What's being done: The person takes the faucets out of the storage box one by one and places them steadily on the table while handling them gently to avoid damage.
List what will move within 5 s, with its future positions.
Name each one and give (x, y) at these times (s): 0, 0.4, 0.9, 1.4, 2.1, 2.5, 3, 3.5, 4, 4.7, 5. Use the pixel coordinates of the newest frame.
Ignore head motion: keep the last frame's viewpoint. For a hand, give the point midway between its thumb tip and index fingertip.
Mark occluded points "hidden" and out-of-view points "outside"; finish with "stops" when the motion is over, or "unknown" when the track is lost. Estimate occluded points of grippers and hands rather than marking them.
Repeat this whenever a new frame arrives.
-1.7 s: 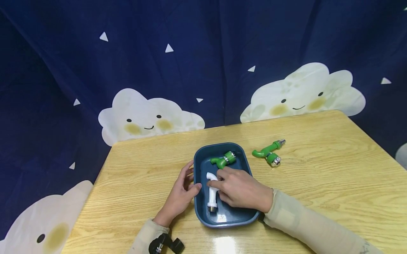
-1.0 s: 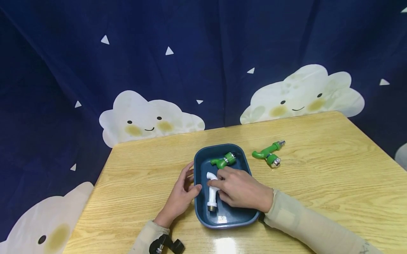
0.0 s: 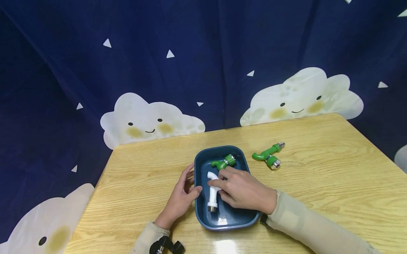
white faucet: (214, 189) (216, 186) (216, 186) (217, 184) (219, 180) (220, 177) (222, 174) (223, 172) (224, 170) (227, 166) (228, 164)
right hand: (216, 187) (217, 185) (218, 184) (219, 182) (221, 178) (222, 175) (223, 173) (225, 171) (227, 168) (229, 165) (230, 164)

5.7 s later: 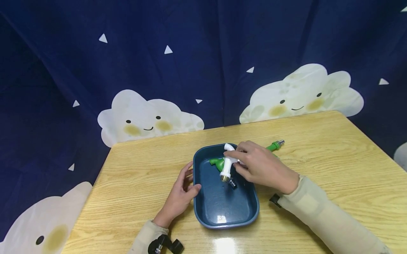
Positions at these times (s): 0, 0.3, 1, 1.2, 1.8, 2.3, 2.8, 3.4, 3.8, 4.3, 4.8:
white faucet: (229, 160) (230, 159) (234, 155) (234, 155) (236, 152) (238, 150) (240, 149) (242, 147) (245, 145) (248, 142) (250, 140)
right hand: (232, 160) (233, 158) (235, 155) (236, 154) (238, 151) (240, 150) (242, 148) (244, 146) (247, 143) (251, 140) (253, 139)

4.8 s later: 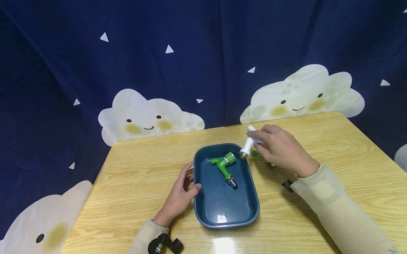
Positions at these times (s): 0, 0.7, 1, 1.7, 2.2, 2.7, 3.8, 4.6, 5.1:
white faucet: (251, 140) (253, 139) (254, 138) (257, 136) (261, 134) (265, 132) (270, 131) (273, 131) (276, 132)
right hand: (253, 139) (256, 137) (257, 136) (260, 134) (264, 133) (268, 130) (272, 130) (276, 130) (278, 131)

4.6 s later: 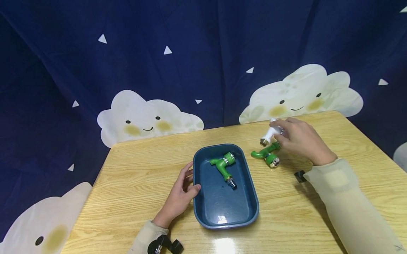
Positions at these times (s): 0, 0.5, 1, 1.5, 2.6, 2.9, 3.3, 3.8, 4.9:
white faucet: (272, 131) (275, 132) (277, 133) (279, 135) (284, 137) (284, 138) (286, 140) (286, 141) (286, 143)
right hand: (275, 131) (277, 131) (278, 132) (280, 133) (284, 136) (286, 137) (287, 140) (287, 141) (287, 144)

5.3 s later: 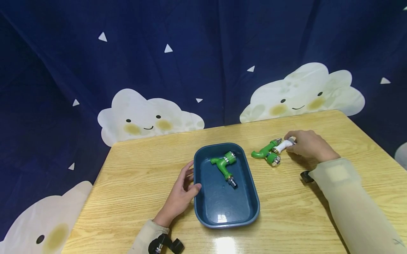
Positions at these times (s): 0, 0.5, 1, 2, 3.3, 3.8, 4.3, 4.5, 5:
right hand: (288, 144) (288, 144) (287, 142) (287, 141) (287, 136) (284, 135) (278, 136) (276, 136) (271, 138)

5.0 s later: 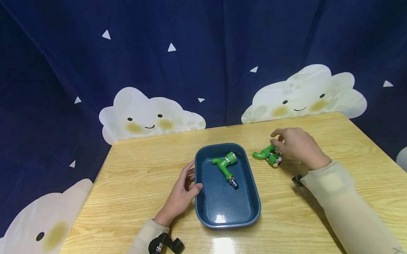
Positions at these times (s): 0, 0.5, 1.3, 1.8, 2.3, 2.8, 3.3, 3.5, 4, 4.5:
right hand: (273, 139) (269, 140) (265, 142) (261, 144) (256, 145) (254, 147) (251, 149) (249, 149) (247, 150) (243, 153)

